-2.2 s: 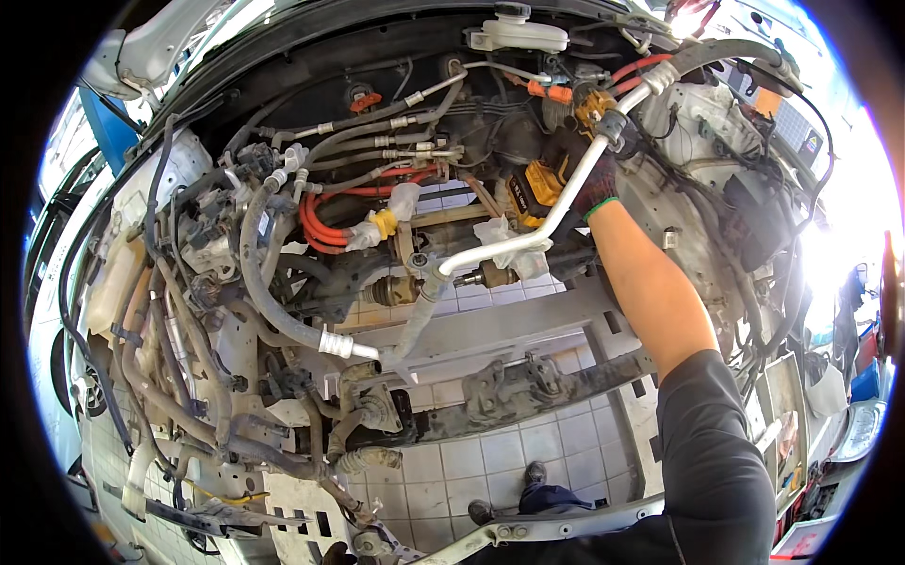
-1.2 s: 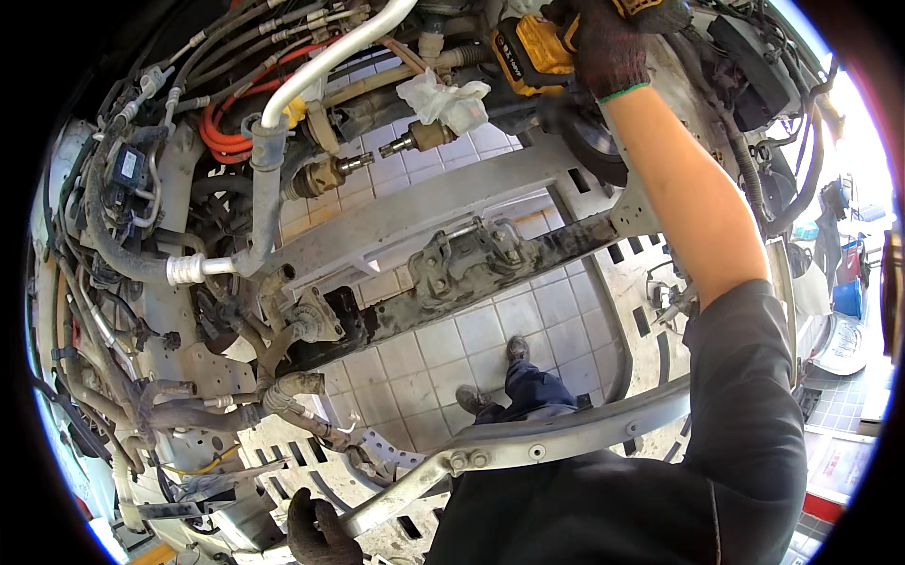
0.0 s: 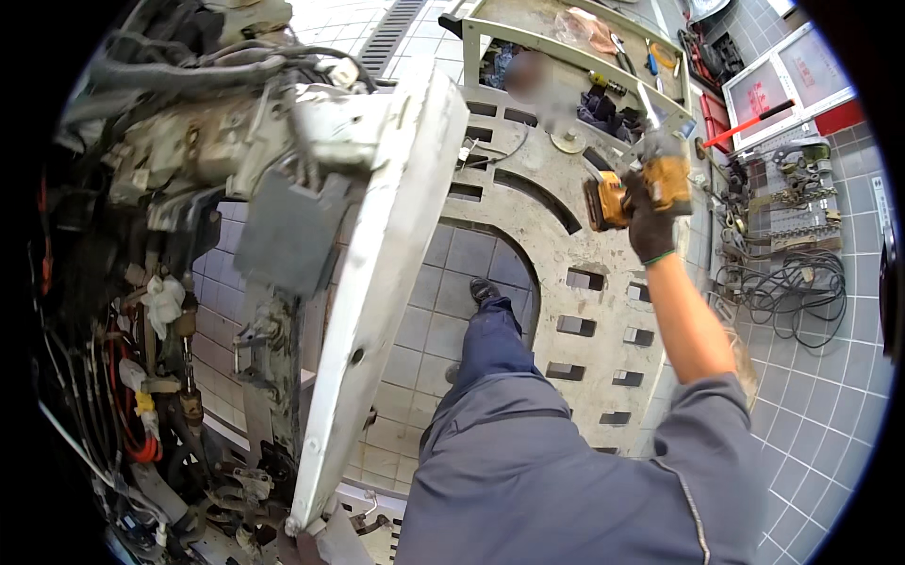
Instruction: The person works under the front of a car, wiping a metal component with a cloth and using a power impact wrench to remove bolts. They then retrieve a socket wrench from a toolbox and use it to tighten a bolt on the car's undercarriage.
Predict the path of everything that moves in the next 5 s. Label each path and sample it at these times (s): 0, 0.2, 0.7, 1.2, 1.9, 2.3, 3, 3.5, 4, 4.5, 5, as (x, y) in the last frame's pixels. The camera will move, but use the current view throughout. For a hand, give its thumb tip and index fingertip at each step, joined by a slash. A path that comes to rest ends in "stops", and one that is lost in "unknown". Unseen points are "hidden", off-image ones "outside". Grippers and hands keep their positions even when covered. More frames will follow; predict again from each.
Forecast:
yellow and black cordless impact wrench: (643, 191) (636, 223) (624, 230) (615, 225) stops
crumpled white cloth: (163, 302) (163, 302) (163, 302) (163, 302) (163, 296) (163, 298) (176, 302) (180, 304) (193, 307) (183, 309) (181, 304)
left hand: (298, 525)/(288, 514) (280, 534)/(278, 523) (288, 536)/(290, 531) (193, 390)/(191, 384) (166, 290)/(163, 281) (176, 305)/(168, 300) (170, 306)/(170, 307) (177, 310)/(168, 305) (178, 290)/(174, 303) (188, 302)/(178, 309) (173, 302)/(173, 319)
right hand: (629, 177)/(639, 169) (628, 207)/(647, 207) (617, 218)/(634, 232) (481, 247)/(457, 138) (295, 305)/(266, 256) (294, 310)/(263, 261) (312, 332)/(281, 276) (292, 342)/(267, 281) (281, 335)/(267, 279) (290, 335)/(272, 279) (295, 326)/(273, 280)

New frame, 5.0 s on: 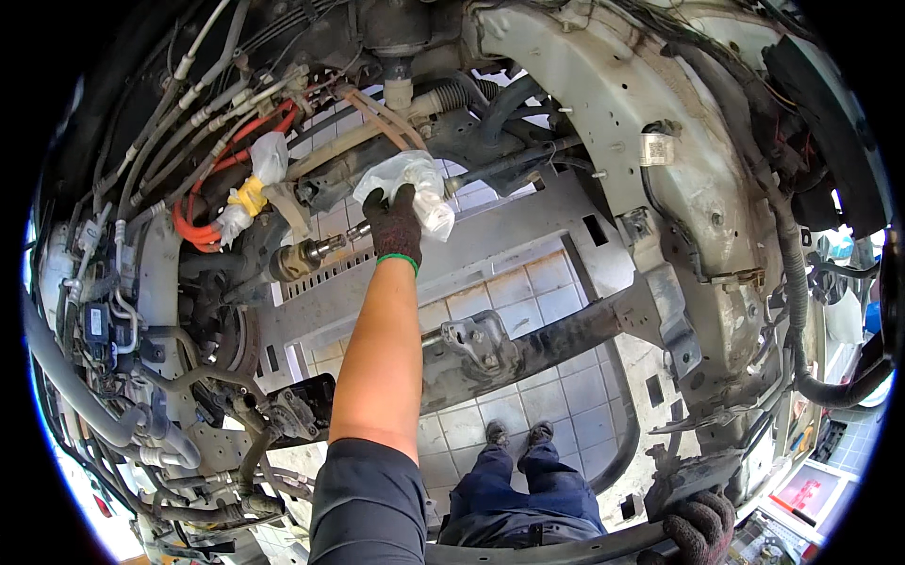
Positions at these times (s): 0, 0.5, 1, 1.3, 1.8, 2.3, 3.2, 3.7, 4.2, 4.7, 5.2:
crumpled white cloth: (406, 189) (415, 191) (425, 189) (419, 192) (410, 176) (438, 170) (451, 129) (442, 158) (430, 176) (426, 191) (427, 191)
left hand: (411, 187)/(380, 187) (443, 206)/(380, 215) (457, 197)/(430, 200) (455, 207)/(432, 203) (478, 204)/(416, 200) (443, 199)/(427, 172) (401, 123)/(403, 119) (408, 187)/(411, 177) (398, 214)/(401, 209) (409, 229)/(414, 224) (407, 206)/(410, 206)
right hand: (648, 551)/(672, 519) outside/(698, 535) (444, 202)/(458, 172) (456, 196)/(460, 176) (433, 198)/(456, 164) (458, 181)/(468, 152) (463, 116)/(475, 79) (474, 170)/(476, 136) (471, 197)/(480, 157) (458, 192)/(458, 183) (438, 203)/(453, 188)

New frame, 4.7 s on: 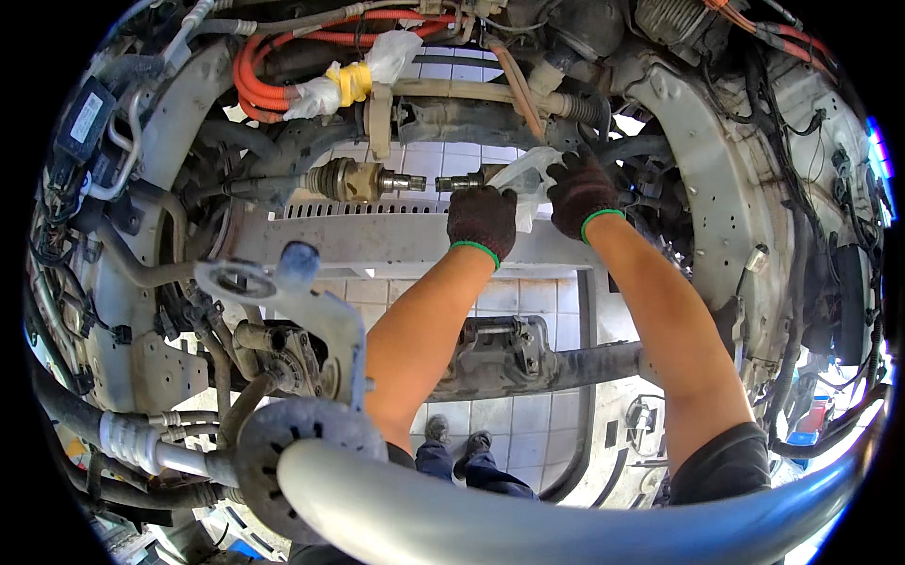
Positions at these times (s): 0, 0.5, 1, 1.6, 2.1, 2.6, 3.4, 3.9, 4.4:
crumpled white cloth: (529, 179) (530, 180) (506, 187) (509, 184) (507, 182) (519, 174) (510, 180) (530, 183) (530, 183)
left hand: (503, 208)/(503, 204) (504, 184)/(501, 184) (477, 188)/(467, 188) (473, 175)/(464, 183) (463, 173)/(448, 167) (493, 203)/(494, 203) (499, 215)/(501, 199) (480, 194)/(479, 171) (600, 423)/(595, 379)
right hand: (558, 196)/(554, 187) (543, 197)/(555, 190) (544, 171)/(538, 168) (546, 180)/(550, 175) (530, 193)/(535, 181) (534, 199)/(540, 185) (528, 173)/(529, 169) (549, 156)/(556, 149) (741, 520)/(754, 503)

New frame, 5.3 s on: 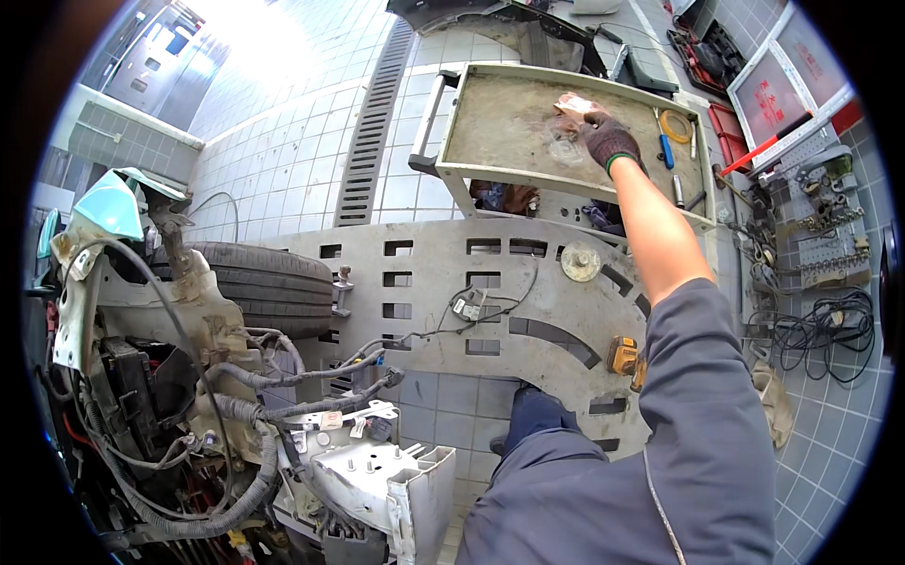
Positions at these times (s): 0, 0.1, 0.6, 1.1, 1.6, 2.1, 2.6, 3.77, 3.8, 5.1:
left hand: outside outside/(410, 563) outside/(400, 559) outside outside outside outside outside stops
right hand: (582, 125)/(585, 120) (587, 123)/(588, 118) (528, 238)/(516, 228) outside (127, 504)/(117, 497) (139, 508)/(121, 484) (141, 517)/(124, 494) outside outside (638, 360)/(657, 336)

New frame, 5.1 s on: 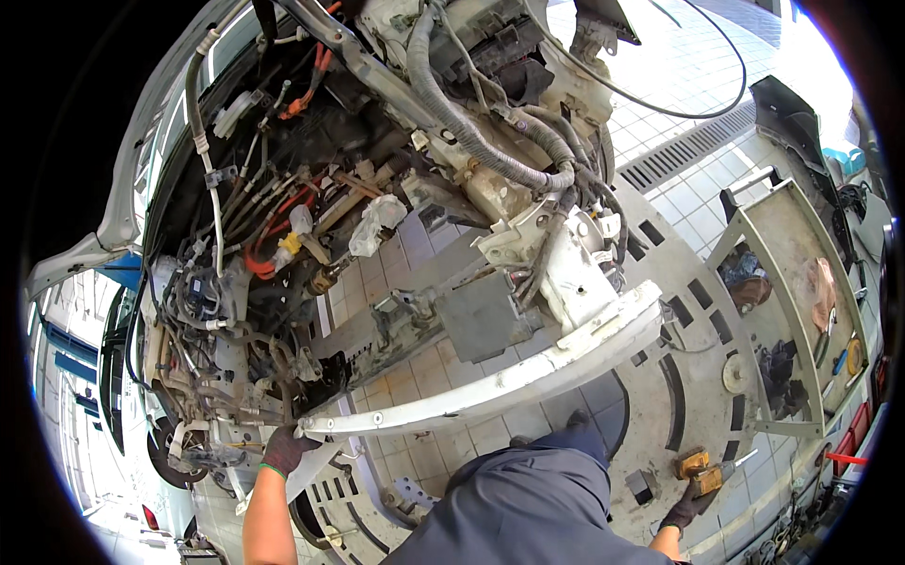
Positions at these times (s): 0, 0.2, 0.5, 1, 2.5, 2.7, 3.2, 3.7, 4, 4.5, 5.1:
yellow and black cordless impact wrench: (700, 473) (702, 472) (707, 469) (728, 460) (702, 388) (710, 462) outside (242, 537) (74, 451) (98, 438) (126, 337)
left hand: (316, 443)/(310, 427) (318, 440)/(313, 430) (313, 446)/(306, 438) (320, 447)/(319, 433) (332, 447)/(324, 435) (335, 441)/(323, 435) (305, 489)/(296, 479) (287, 497)/(289, 492) stops
right hand: (697, 480)/(719, 481) (686, 473)/(696, 473) (702, 457)/(705, 464) (738, 459)/(727, 447) (564, 393)/(565, 294) (552, 498)/(544, 390) (376, 563)/(354, 518) (203, 522)/(192, 487) unknown

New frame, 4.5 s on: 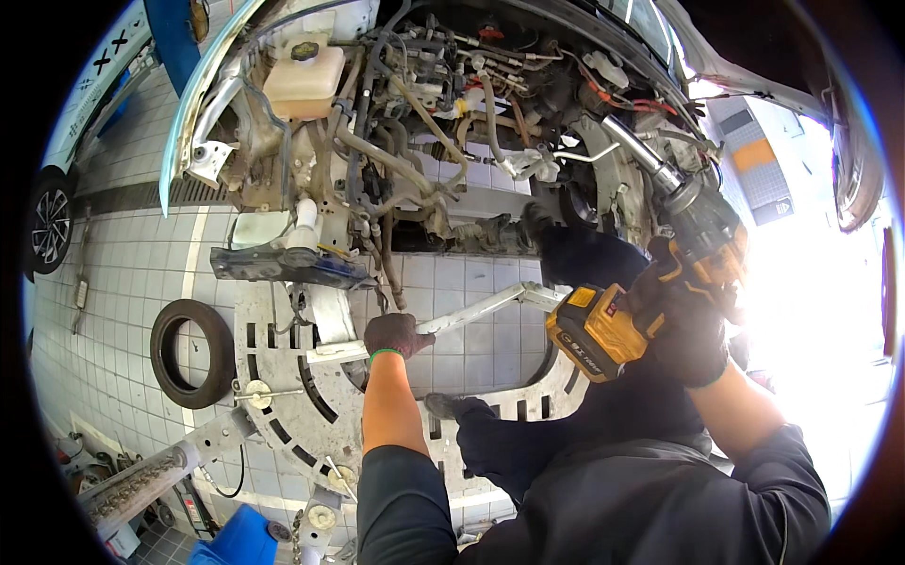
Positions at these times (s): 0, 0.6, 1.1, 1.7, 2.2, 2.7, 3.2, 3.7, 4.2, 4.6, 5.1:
yellow and black cordless impact wrench: (662, 282) (636, 193) (532, 118) (552, 81) (535, 76) (544, 83) (538, 89) (538, 87) (540, 106) (545, 101) (549, 102)
left hand: (432, 342)/(407, 337) (434, 342)/(407, 334) (431, 347)/(404, 344) (427, 355)/(403, 352) (421, 367)/(395, 361) (401, 370)/(389, 362) (392, 379)/(391, 368) stops
right hand: (636, 313)/(640, 313) (613, 202)/(604, 200) (529, 115)/(517, 99) (554, 65)/(547, 64) (554, 67)/(547, 63) (556, 74)/(554, 75) (535, 77)/(536, 77) (539, 74)/(539, 74) (536, 99)/(542, 89) (549, 86)/(550, 85) (556, 87)/(553, 85)

